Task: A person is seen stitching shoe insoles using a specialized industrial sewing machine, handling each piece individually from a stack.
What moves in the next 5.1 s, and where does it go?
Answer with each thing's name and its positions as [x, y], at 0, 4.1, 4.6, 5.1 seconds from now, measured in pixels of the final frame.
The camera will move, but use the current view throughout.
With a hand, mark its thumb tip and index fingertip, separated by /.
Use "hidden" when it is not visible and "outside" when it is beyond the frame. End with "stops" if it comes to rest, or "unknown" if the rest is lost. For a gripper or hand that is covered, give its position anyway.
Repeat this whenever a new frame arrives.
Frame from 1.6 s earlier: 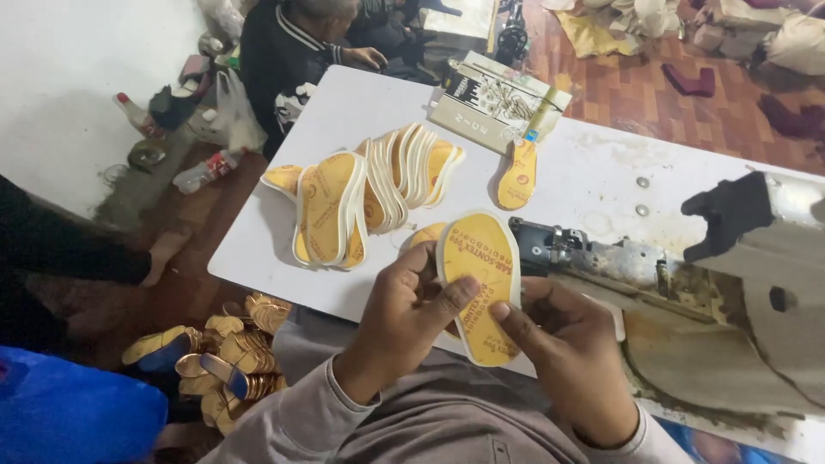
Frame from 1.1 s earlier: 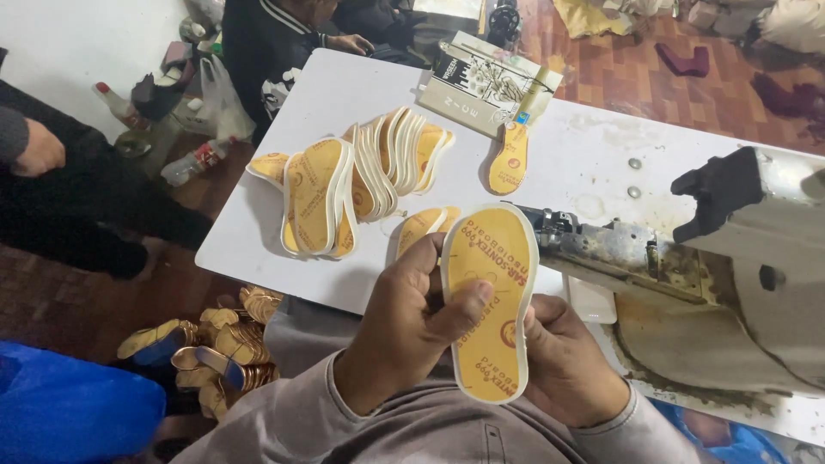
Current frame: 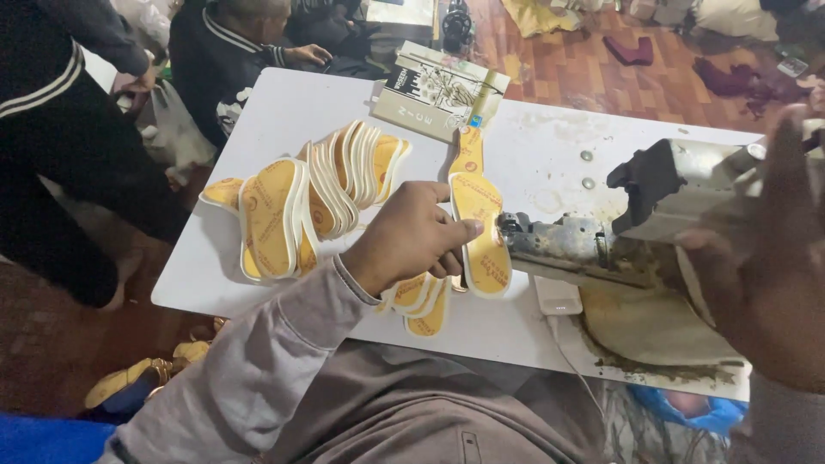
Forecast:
yellow insole with copper backing: [481, 235] [470, 227] [469, 270] [465, 187]
left hand: [481, 224]/[476, 219] [489, 216]/[482, 198] [495, 249]/[447, 237] [454, 175]/[459, 177]
right hand: [673, 234]/[784, 108] [652, 177]/[687, 116] unknown

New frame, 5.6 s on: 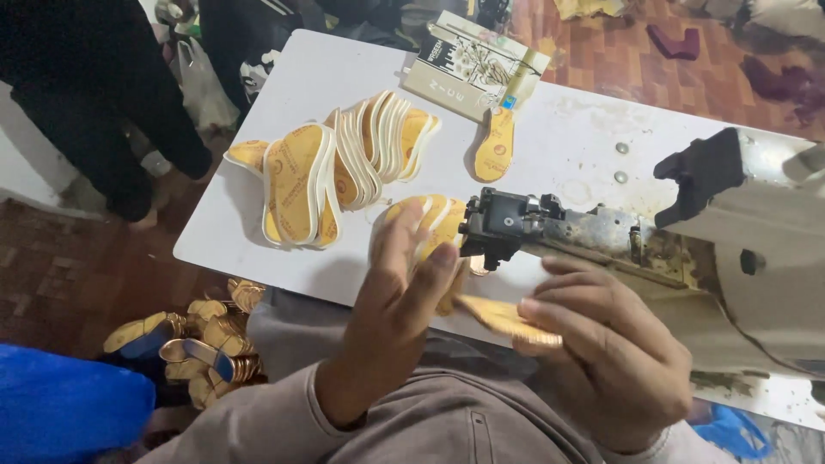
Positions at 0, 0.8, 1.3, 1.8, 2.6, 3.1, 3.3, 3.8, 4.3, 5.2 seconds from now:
yellow insole with copper backing: [508, 321] [504, 354] [453, 282] [489, 289] [536, 287] [507, 279] [490, 279] hidden hidden [493, 281]
yellow insole with copper backing: [396, 219] [396, 219] [396, 219] [396, 219] [396, 219] [386, 233] [397, 226] [393, 265] [446, 312] [487, 225]
left hand: [451, 257]/[440, 218] [493, 304]/[494, 287] [416, 234]/[416, 212] [415, 268]/[421, 270] [380, 264]/[387, 237] [384, 251]/[397, 212] [421, 238]/[398, 219] [434, 305]/[380, 203] [449, 298]/[452, 265] [500, 226]/[477, 215]
right hand: [534, 333]/[525, 307] [518, 292]/[507, 286] [495, 313]/[480, 291] [530, 299]/[544, 292] [526, 289]/[541, 296] [515, 272]/[520, 262] [488, 295]/[500, 273] [441, 296]/[436, 292] [497, 325]/[464, 305] [658, 269]/[717, 199]

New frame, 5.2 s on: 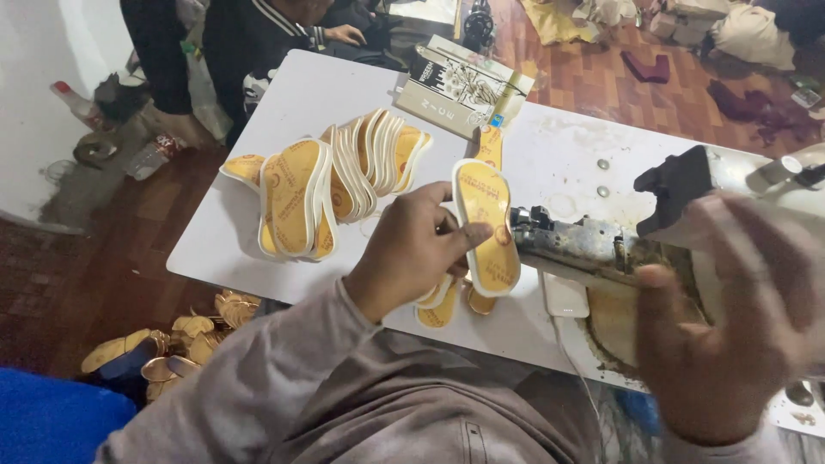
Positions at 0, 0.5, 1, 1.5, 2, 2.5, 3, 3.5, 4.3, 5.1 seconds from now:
yellow insole with copper backing: [486, 228] [515, 218] [482, 195] [471, 201] [499, 223] [508, 251] [487, 201] [467, 207] [492, 254] [418, 303]
left hand: [493, 233]/[471, 223] [513, 215]/[474, 209] [489, 197]/[466, 197] [485, 209]/[424, 193] [515, 214]/[509, 214] [516, 261]/[474, 240] [494, 195]/[479, 196] [488, 205]/[406, 159] [515, 235]/[480, 228] [420, 281]/[448, 302]
right hand: [641, 269]/[690, 204] [684, 210]/[766, 112] [669, 215]/[730, 113] [681, 228]/[738, 224] [680, 222]/[743, 126] [670, 215]/[731, 120] unknown

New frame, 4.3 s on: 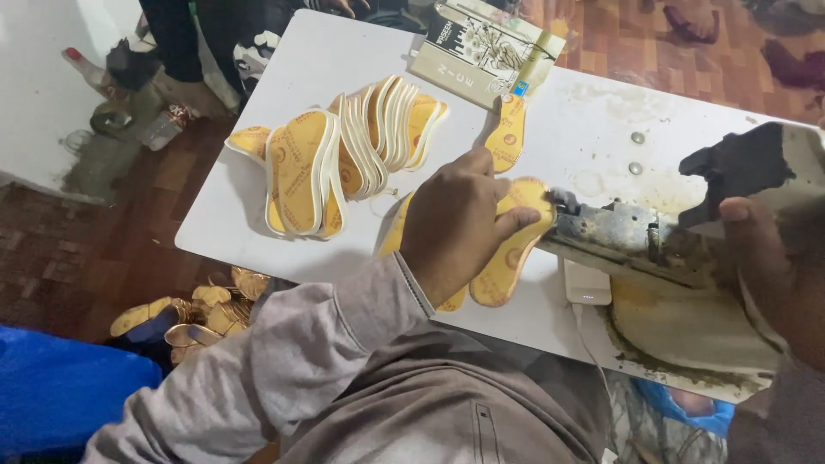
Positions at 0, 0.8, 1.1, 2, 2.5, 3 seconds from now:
yellow insole with copper backing: [512, 242] [428, 299] [539, 296] [541, 273] [541, 273] hidden
yellow insole with copper backing: [394, 229] [394, 229] [420, 227] [379, 299] [476, 293] [512, 279]
left hand: [538, 220]/[499, 212] [432, 274]/[462, 295] [385, 254]/[415, 209] [376, 312]/[387, 263] [467, 306]/[467, 268] [513, 318]/[479, 286]
right hand: [721, 213]/[771, 243] [466, 349]/[465, 365] [554, 322]/[553, 339] [463, 369]/[473, 321] [522, 299]/[475, 288] [527, 313]/[510, 308]

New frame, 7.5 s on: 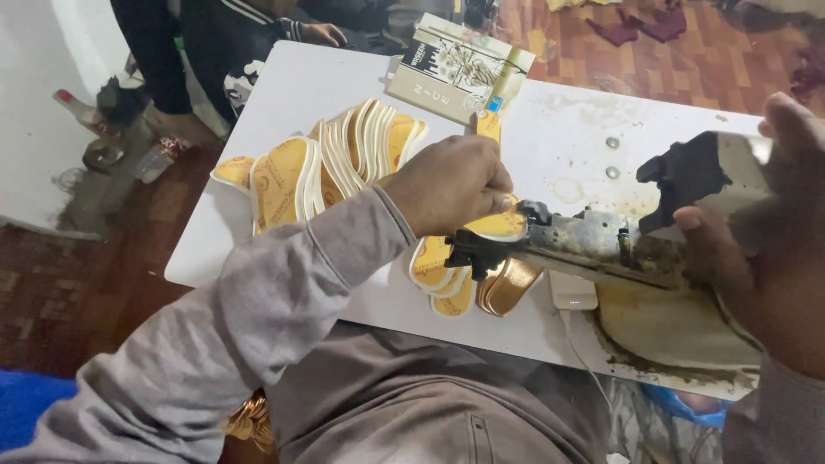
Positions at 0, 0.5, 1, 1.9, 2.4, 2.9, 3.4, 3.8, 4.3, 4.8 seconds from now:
yellow insole with copper backing: [492, 220] [501, 262] [424, 271] [448, 364] [481, 333] [500, 346] [550, 382] [723, 450] outside outside
left hand: [511, 203]/[503, 201] [505, 244]/[457, 231] [447, 223]/[460, 248] [485, 322]/[497, 305] [488, 320]/[495, 312] [489, 328]/[512, 289] [601, 371]/[619, 383] [797, 458]/outside outside [786, 457]/[794, 427]
right hand: [689, 215]/[774, 105] [702, 233]/[695, 204] [689, 308]/[719, 284] [518, 317]/[506, 298] [518, 327]/[533, 321] [532, 345]/[535, 339] [626, 363]/[622, 351] outside/[781, 445] outside outside

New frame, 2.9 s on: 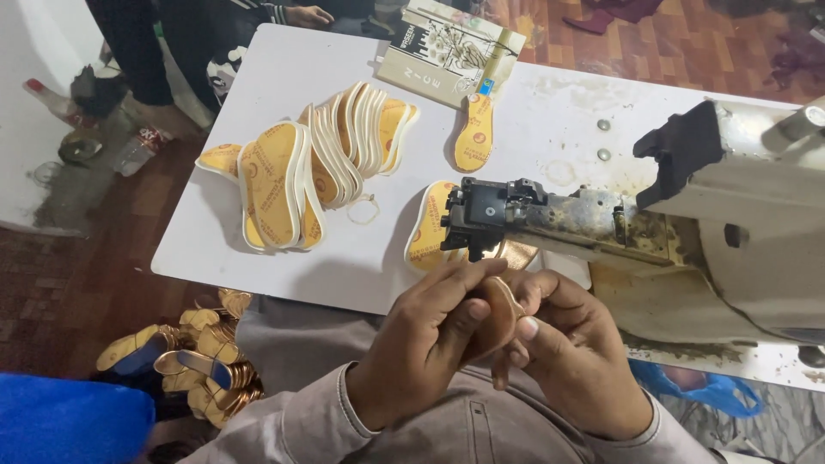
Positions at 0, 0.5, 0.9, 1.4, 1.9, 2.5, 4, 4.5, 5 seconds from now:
yellow insole with copper backing: [491, 325] [541, 359] [709, 420] [773, 449] [723, 442] [731, 441] [713, 435] [704, 406] [711, 395]
left hand: [479, 306]/[502, 268] [591, 346]/[608, 358] [779, 424]/[760, 435] outside/[821, 449] [767, 424]/[775, 396] [768, 430]/[760, 419] [770, 436]/[755, 431] [731, 405]/[714, 396] [743, 393]/[741, 385]
right hand: [523, 323]/[525, 318] [616, 338]/[611, 327] [801, 434]/[763, 413] [821, 463]/[806, 442] outside outside [786, 439]/[802, 436] [773, 396]/[813, 401] [783, 430]/[765, 375]

